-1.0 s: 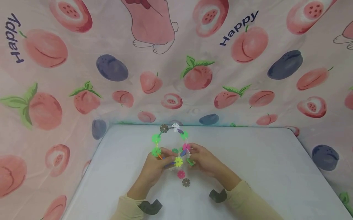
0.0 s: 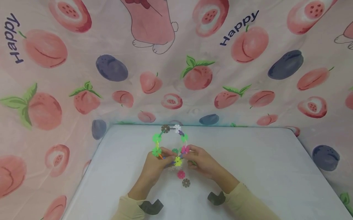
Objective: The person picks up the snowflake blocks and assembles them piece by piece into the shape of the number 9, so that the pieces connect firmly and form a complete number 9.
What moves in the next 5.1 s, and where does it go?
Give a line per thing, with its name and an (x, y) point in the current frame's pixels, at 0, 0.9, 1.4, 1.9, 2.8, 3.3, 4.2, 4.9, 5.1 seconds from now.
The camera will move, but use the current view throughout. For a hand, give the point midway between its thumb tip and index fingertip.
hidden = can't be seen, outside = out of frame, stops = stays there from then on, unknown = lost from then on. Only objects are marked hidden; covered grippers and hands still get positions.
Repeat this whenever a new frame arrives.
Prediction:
multicolored snowflake block ring: (171, 145) (172, 145) (172, 146) (173, 144) (174, 144) (172, 146) (166, 148) stops
bright green snowflake block: (194, 163) (197, 160) (199, 160) hidden hidden hidden (195, 156) (188, 158) (189, 156)
white snowflake block: (191, 152) (187, 157) (188, 157) (187, 155) (190, 154) (189, 156) (185, 150) stops
right hand: (183, 155) (187, 152) (189, 151) (189, 149) (191, 148) (189, 148) (191, 147) (189, 152) (189, 152)

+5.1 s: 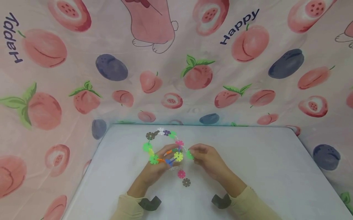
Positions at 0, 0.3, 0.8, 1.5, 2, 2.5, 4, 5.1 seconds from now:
multicolored snowflake block ring: (163, 147) (164, 147) (164, 147) (164, 148) (163, 146) (162, 147) (157, 148) (154, 146)
bright green snowflake block: (189, 155) (188, 156) (185, 156) (185, 157) (184, 159) (184, 160) (179, 158) (177, 152)
white snowflake block: (183, 150) (184, 150) hidden hidden hidden hidden (176, 151) (173, 147)
left hand: (176, 155) (176, 156) (177, 156) (176, 157) (175, 157) (177, 156) (170, 156) (169, 151)

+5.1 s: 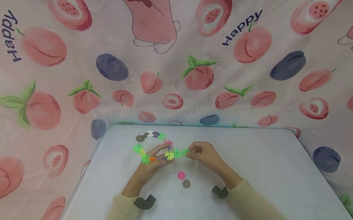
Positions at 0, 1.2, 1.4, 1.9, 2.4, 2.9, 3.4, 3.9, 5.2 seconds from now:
multicolored snowflake block ring: (154, 147) (154, 147) (154, 146) (154, 147) (151, 146) (151, 146) (151, 147) (149, 147) (146, 146)
bright green snowflake block: (177, 153) (178, 151) (178, 151) (179, 150) (175, 149) (176, 149) (176, 151) (174, 150) (170, 147)
white snowflake block: (174, 148) (174, 146) (175, 146) (174, 145) (171, 144) (172, 145) (172, 146) (169, 146) (165, 143)
bright green snowflake block: (186, 152) (182, 155) (182, 156) (182, 154) (180, 153) (180, 154) (181, 155) (179, 155) (176, 150)
left hand: (170, 153) (169, 151) (170, 152) (170, 152) (166, 150) (167, 150) (167, 151) (165, 151) (163, 148)
right hand: (187, 154) (184, 159) (184, 159) (184, 157) (183, 156) (179, 149) (177, 151) (179, 153) (183, 153)

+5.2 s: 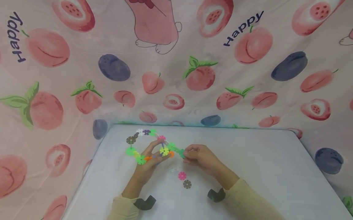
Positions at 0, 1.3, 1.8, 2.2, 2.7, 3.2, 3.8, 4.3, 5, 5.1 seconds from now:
bright green snowflake block: (172, 147) (168, 145) (169, 146) (168, 146) (167, 142) stops
white snowflake block: (167, 143) (163, 141) (164, 142) (163, 141) (162, 139) stops
bright green snowflake block: (177, 150) (173, 148) (174, 150) (173, 148) (172, 145) stops
teal green snowflake block: (182, 153) (178, 152) (179, 153) (178, 152) (177, 148) (178, 146) stops
white snowflake block: (180, 169) (180, 169) (182, 164) (183, 160) (183, 153) (183, 149) (184, 148) (185, 148) (183, 152) (183, 153)
right hand: (184, 154) (181, 159) (181, 166) (182, 162) (184, 158) (183, 155) (183, 153) (183, 153) (181, 154) (180, 153)

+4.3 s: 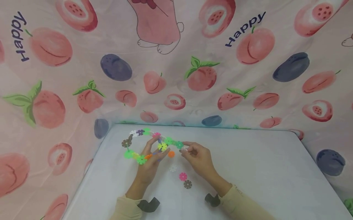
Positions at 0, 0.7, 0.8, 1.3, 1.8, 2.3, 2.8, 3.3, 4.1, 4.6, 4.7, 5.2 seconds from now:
white snowflake block: (186, 148) (184, 152) (184, 153) (182, 154) (183, 154) (183, 155) (184, 156) (183, 156) (184, 151) (186, 148) (186, 147) (183, 151)
left hand: (162, 144) (160, 143) (160, 143) (160, 145) (160, 146) (161, 146) (162, 146) (162, 145) (160, 143) (162, 145) (163, 145) (168, 152)

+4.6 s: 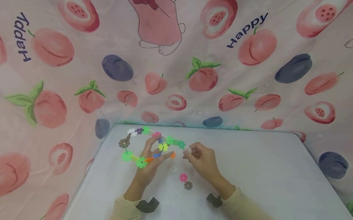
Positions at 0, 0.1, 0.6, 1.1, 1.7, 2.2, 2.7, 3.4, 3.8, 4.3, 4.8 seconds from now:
multicolored snowflake block ring: (143, 146) (143, 147) (141, 150) (141, 152) (142, 153) (140, 153) (143, 154) stops
teal green snowflake block: (181, 144) (181, 144) (178, 147) (176, 149) (177, 150) (177, 149) (176, 150) (177, 148) (178, 147) (177, 149) (177, 150)
white snowflake block: (187, 149) (187, 148) (184, 152) stops
left hand: (163, 145) (164, 146) (169, 153) (170, 156) (171, 156) (170, 154) (172, 156) stops
right hand: (185, 152) (185, 152) (182, 156) (180, 158) (183, 157) (182, 157) stops

